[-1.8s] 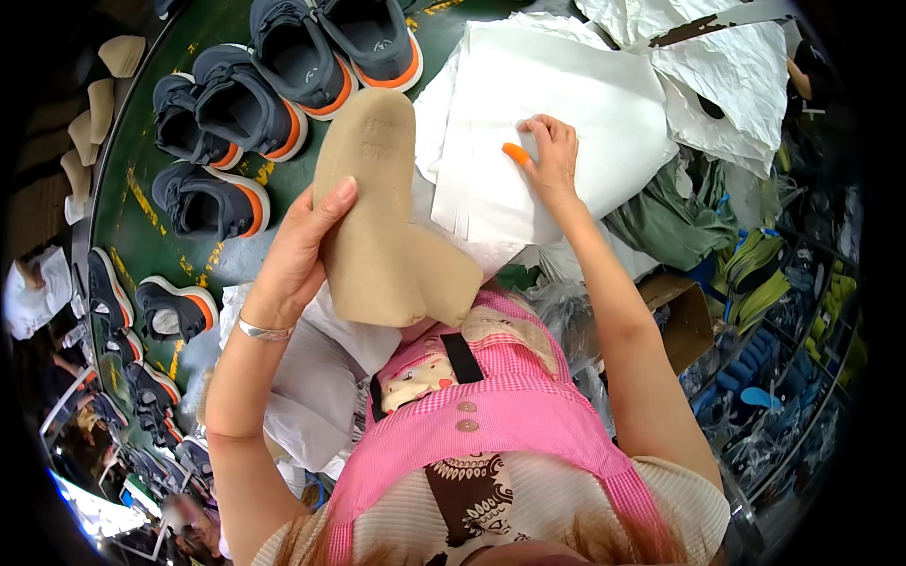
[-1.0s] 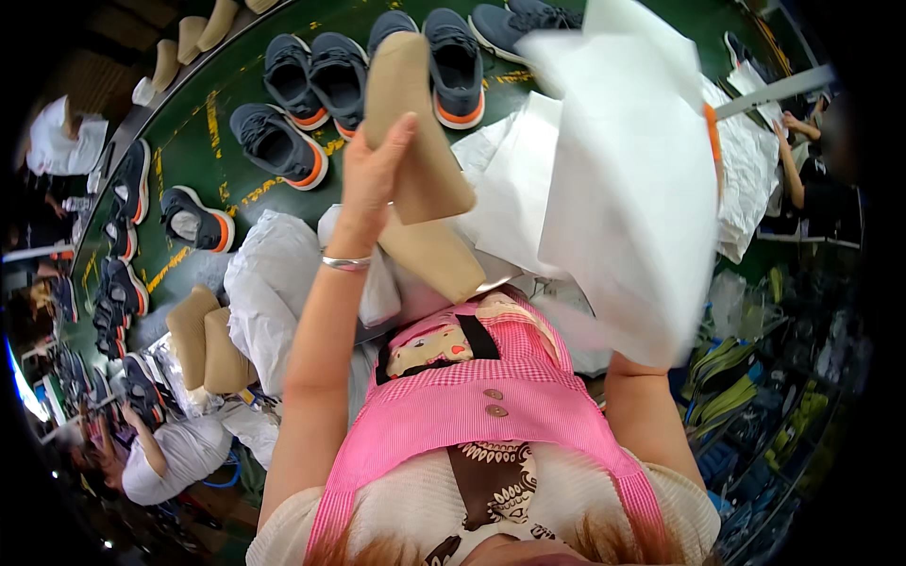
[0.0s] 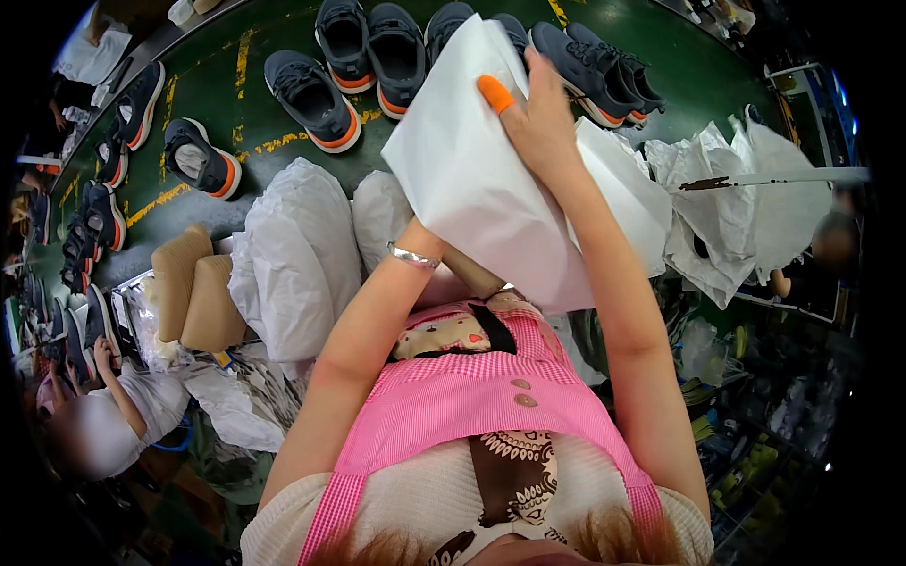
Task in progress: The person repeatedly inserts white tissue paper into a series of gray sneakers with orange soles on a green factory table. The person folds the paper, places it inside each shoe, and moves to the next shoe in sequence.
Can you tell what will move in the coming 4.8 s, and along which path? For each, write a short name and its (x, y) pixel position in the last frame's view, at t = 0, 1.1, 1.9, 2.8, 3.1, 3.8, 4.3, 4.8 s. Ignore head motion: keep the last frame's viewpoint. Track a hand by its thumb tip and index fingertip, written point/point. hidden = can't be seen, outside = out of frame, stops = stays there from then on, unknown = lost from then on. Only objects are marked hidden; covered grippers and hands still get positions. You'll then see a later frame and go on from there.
white tissue paper sheet: (474, 170) (428, 153) (440, 110) (415, 103) (444, 73) (405, 77) (454, 88) (420, 102)
left hand: (477, 137)/(492, 122) (438, 120)/(452, 107) (418, 79)/(404, 64) (326, 69)/(354, 53) (358, 52)/(386, 36) (416, 83)/(400, 41) (412, 87)/(444, 76) (399, 110)/(420, 83)
right hand: (489, 88)/(532, 51) (477, 164)/(489, 65) (492, 127)/(511, 72) (490, 173)/(523, 104) (507, 122)/(542, 69) (562, 104)/(509, 94) (526, 127)/(496, 97) (515, 107)/(480, 103)

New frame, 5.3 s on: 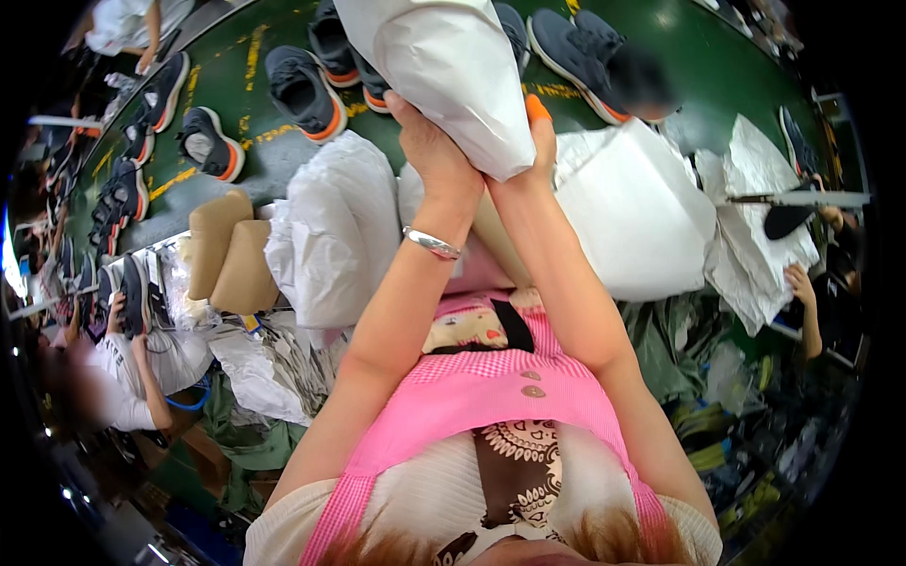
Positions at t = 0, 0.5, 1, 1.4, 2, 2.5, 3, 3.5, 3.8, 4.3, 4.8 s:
white tissue paper sheet: (446, 74) (455, 52) (342, 103) (303, 110) (278, 86) (278, 103) (283, 107) (280, 104) (282, 105) (267, 99) (259, 97)
gray sneaker with orange sole: (304, 92) (304, 92) (304, 92) (299, 80) (301, 99) (306, 114) (301, 118) (298, 117) (298, 119) (280, 108) (271, 97)
gray sneaker with orange sole: (333, 42) (333, 42) (333, 42) (333, 42) (333, 42) (333, 42) (333, 42) (333, 42) (333, 42) (333, 42) (363, 71)
gray sneaker with orange sole: (383, 48) (383, 48) (383, 48) (383, 48) (383, 48) (383, 48) (383, 48) (383, 48) (383, 48) (362, 58) (421, 81)
left hand: (384, 92)/(424, 70) (430, 85)/(398, 66) (316, 68)/(329, 76) (290, 98)/(281, 103) (284, 84)/(291, 75) (269, 95)/(272, 85) (291, 120)/(269, 101) (287, 116)/(261, 104) (291, 118)/(282, 127) (264, 106)/(236, 106) (365, 53)/(362, 48)
right hand: (530, 97)/(497, 78) (496, 112)/(529, 80) (373, 136)/(407, 92) (333, 130)/(351, 91) (305, 84)/(315, 60) (301, 109)/(300, 77) (302, 118)/(295, 81) (304, 108)/(304, 79) (304, 105)/(309, 93) (334, 83)/(345, 68) (442, 92)/(439, 75)

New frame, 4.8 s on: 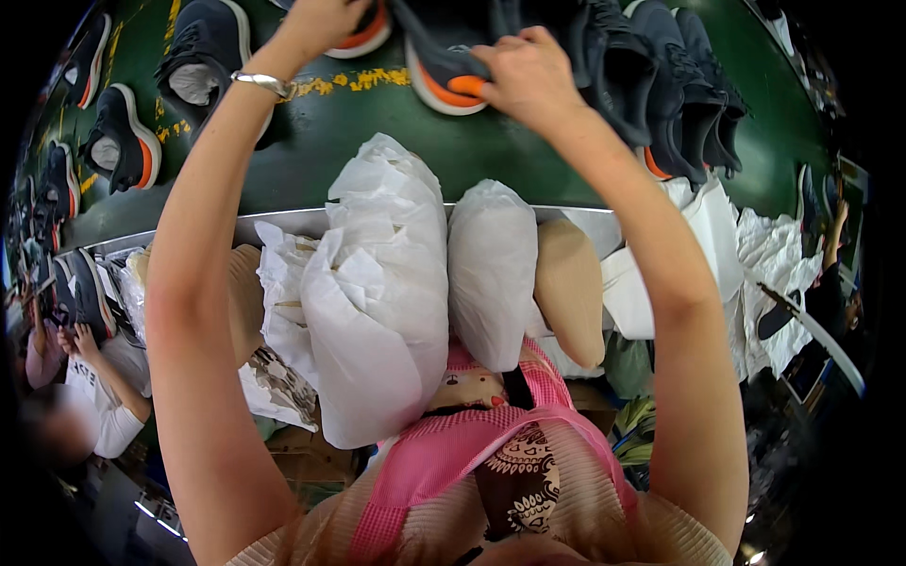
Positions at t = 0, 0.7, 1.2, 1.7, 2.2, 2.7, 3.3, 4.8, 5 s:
gray sneaker with orange sole: (357, 25) (489, 69) stops
gray sneaker with orange sole: (446, 54) (587, 69) stops
shoe form covered in white tissue: (493, 272) (499, 284) (502, 293) (566, 299) (620, 362) (697, 290) hidden hidden hidden
white tissue paper sheet: hidden (674, 275) (674, 275) (674, 275) (670, 276) (726, 313) (724, 348) (724, 332) (716, 342)
left hand: (364, 1)/outside (489, 170)/(495, 154) (523, 201)/(510, 201) (606, 284)/(569, 243) (651, 349)/(627, 315) (700, 254)/(683, 237) (659, 252)/(671, 229) (778, 226)/(757, 171) (779, 223)/(758, 184)
right hand: (479, 82)/(479, 53) (522, 233)/(531, 192) (505, 233)/(530, 206) (624, 247)/(623, 213) (653, 256)/(658, 253) (790, 315)/(784, 298) (748, 301)/(815, 258) (741, 300)/(772, 208) (787, 283)/(745, 217)

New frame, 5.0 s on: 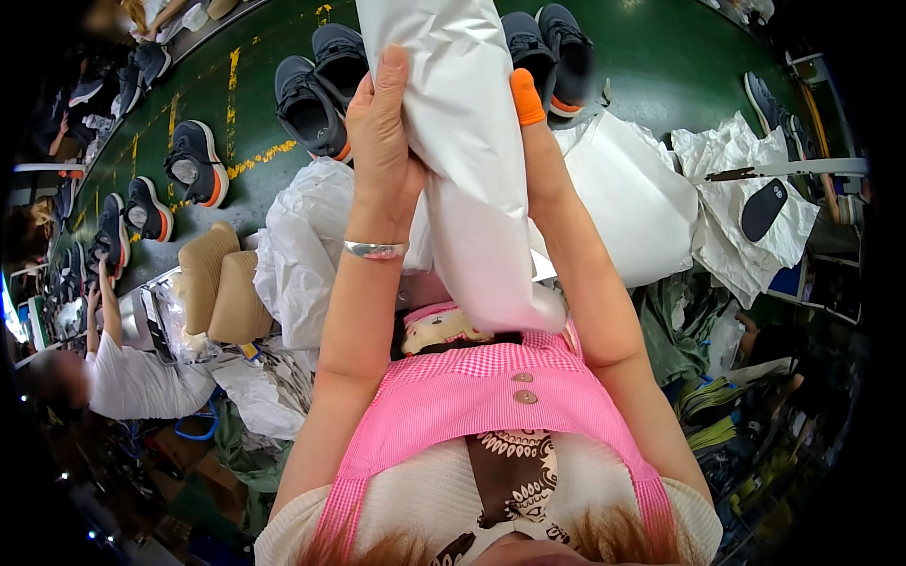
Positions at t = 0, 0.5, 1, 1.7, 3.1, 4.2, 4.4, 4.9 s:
gray sneaker with orange sole: (309, 108) (309, 108) (309, 108) (309, 108) (309, 108) (292, 131) (303, 121) (341, 99)
white tissue paper sheet: (467, 156) (429, 140) (359, 75) (387, 118) (440, 113) (362, 108) (424, 96) (380, 106)
left hand: (392, 49)/(411, 47) (308, 67)/(342, 40) (284, 57)/(313, 32) (425, 162)/(407, 138) (385, 135)/(423, 115) (267, 138)/(262, 114) (275, 124)/(272, 99) (324, 94)/(313, 70)
right hand: (521, 71)/(465, 72) (518, 111)/(496, 87) (487, 133)/(474, 91) (496, 119)/(452, 119) (487, 119)/(464, 118) (391, 110)/(412, 79) (448, 97)/(470, 76) (394, 91)/(417, 75)

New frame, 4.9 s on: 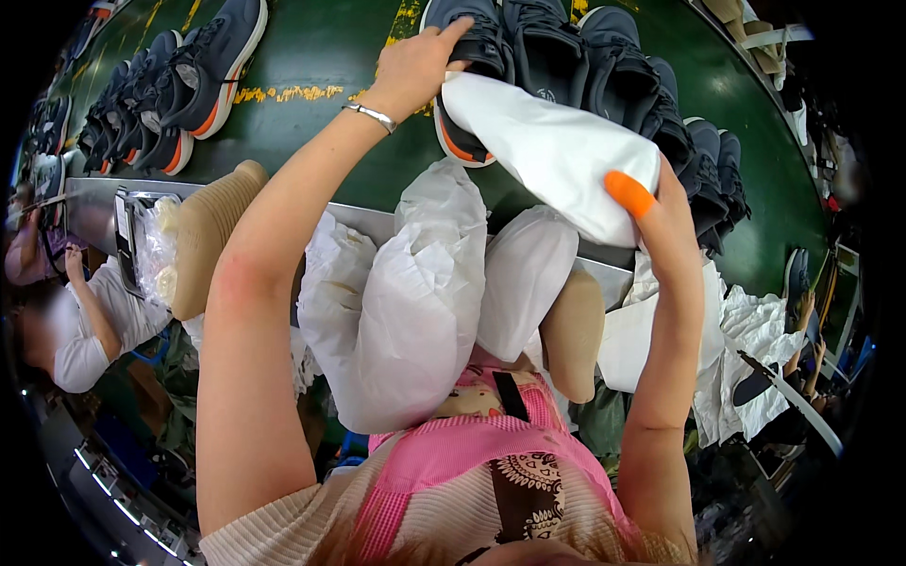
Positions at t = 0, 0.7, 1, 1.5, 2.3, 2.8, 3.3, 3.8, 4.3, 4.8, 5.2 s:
gray sneaker with orange sole: (464, 68) (444, 79) (444, 80) (440, 93) (430, 73) (427, 82) (415, 73) (495, 101) (399, 38) stops
gray sneaker with orange sole: (544, 51) (544, 51) (544, 51) (544, 51) (544, 51) (544, 51) (586, 104) (758, 359) stops
white tissue paper sheet: (559, 156) (469, 89) (463, 73) (447, 79) (430, 69) (420, 51) (413, 51) (499, 68) (449, 52) (390, 38) (390, 38)
tan cardboard shoe form: (572, 334) (572, 334) (572, 334) (572, 334) (572, 334) (572, 334) (572, 334) (572, 334) (576, 345) (590, 349) (582, 345)
left hand: (462, 60)/(464, 19) (435, 53)/(442, 43) (436, 50)/(443, 35) (446, 40)/(457, 27) (437, 97)/(394, 61) (411, 72)/(384, 57) (429, 71)/(415, 48) (520, 60)/(517, 31) (584, 255)/(576, 251) (611, 282)/(601, 287) (594, 259)/(577, 254)
right hand: (610, 176)/(624, 151) (481, 101)/(530, 82) (448, 100)/(499, 72) (433, 90)/(477, 74) (442, 78)/(451, 14) (433, 53)/(448, 29) (518, 102)/(531, 102) (616, 233)/(636, 206) (561, 305)/(591, 275) (593, 310)/(616, 292) (616, 336)/(623, 315)

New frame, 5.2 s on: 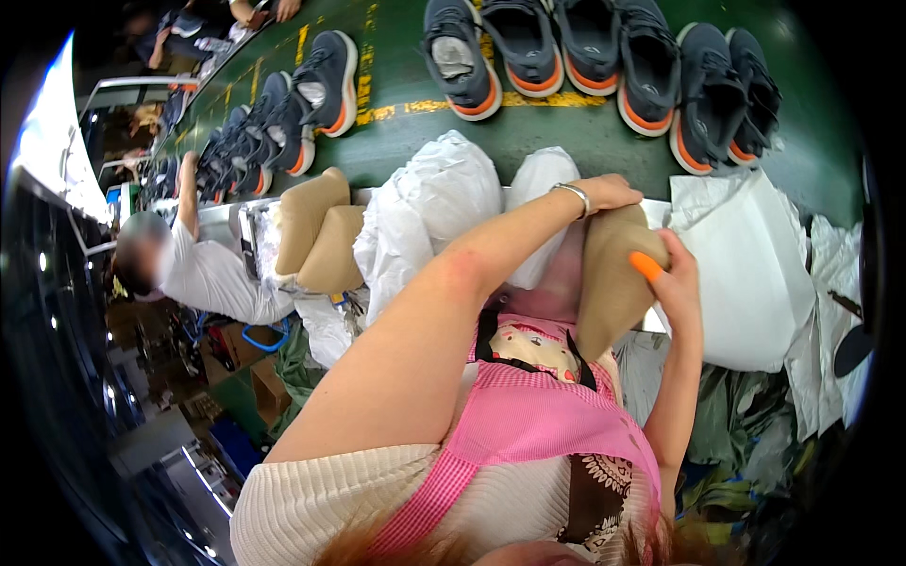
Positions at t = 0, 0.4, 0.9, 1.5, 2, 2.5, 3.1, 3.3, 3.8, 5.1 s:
tan cardboard shoe form: (617, 276) (664, 272) (619, 262) (684, 231) hidden hidden hidden hidden hidden hidden
white tissue paper sheet: (743, 276) (743, 276) (735, 270) (754, 282) (561, 186) (548, 209) (595, 159) (551, 135) (572, 225) (550, 249)
left hand: (636, 202)/(626, 205) (701, 229)/(680, 239) (601, 210)/(606, 213) (669, 181)/(672, 176) (584, 145)/(608, 139) (565, 133)/(583, 123) (584, 123)/(568, 84) (518, 79)/(518, 60) (563, 120)/(561, 120) (507, 107)/(540, 121)
right hand: (641, 255)/(649, 235) (746, 243)/(730, 219) (702, 245)/(709, 245) (806, 245)/(784, 212) (616, 139)/(662, 80) (607, 221)/(645, 132) (571, 185)/(688, 115) (561, 192)/(631, 118) (652, 111)/(650, 58) (646, 121)/(622, 123)

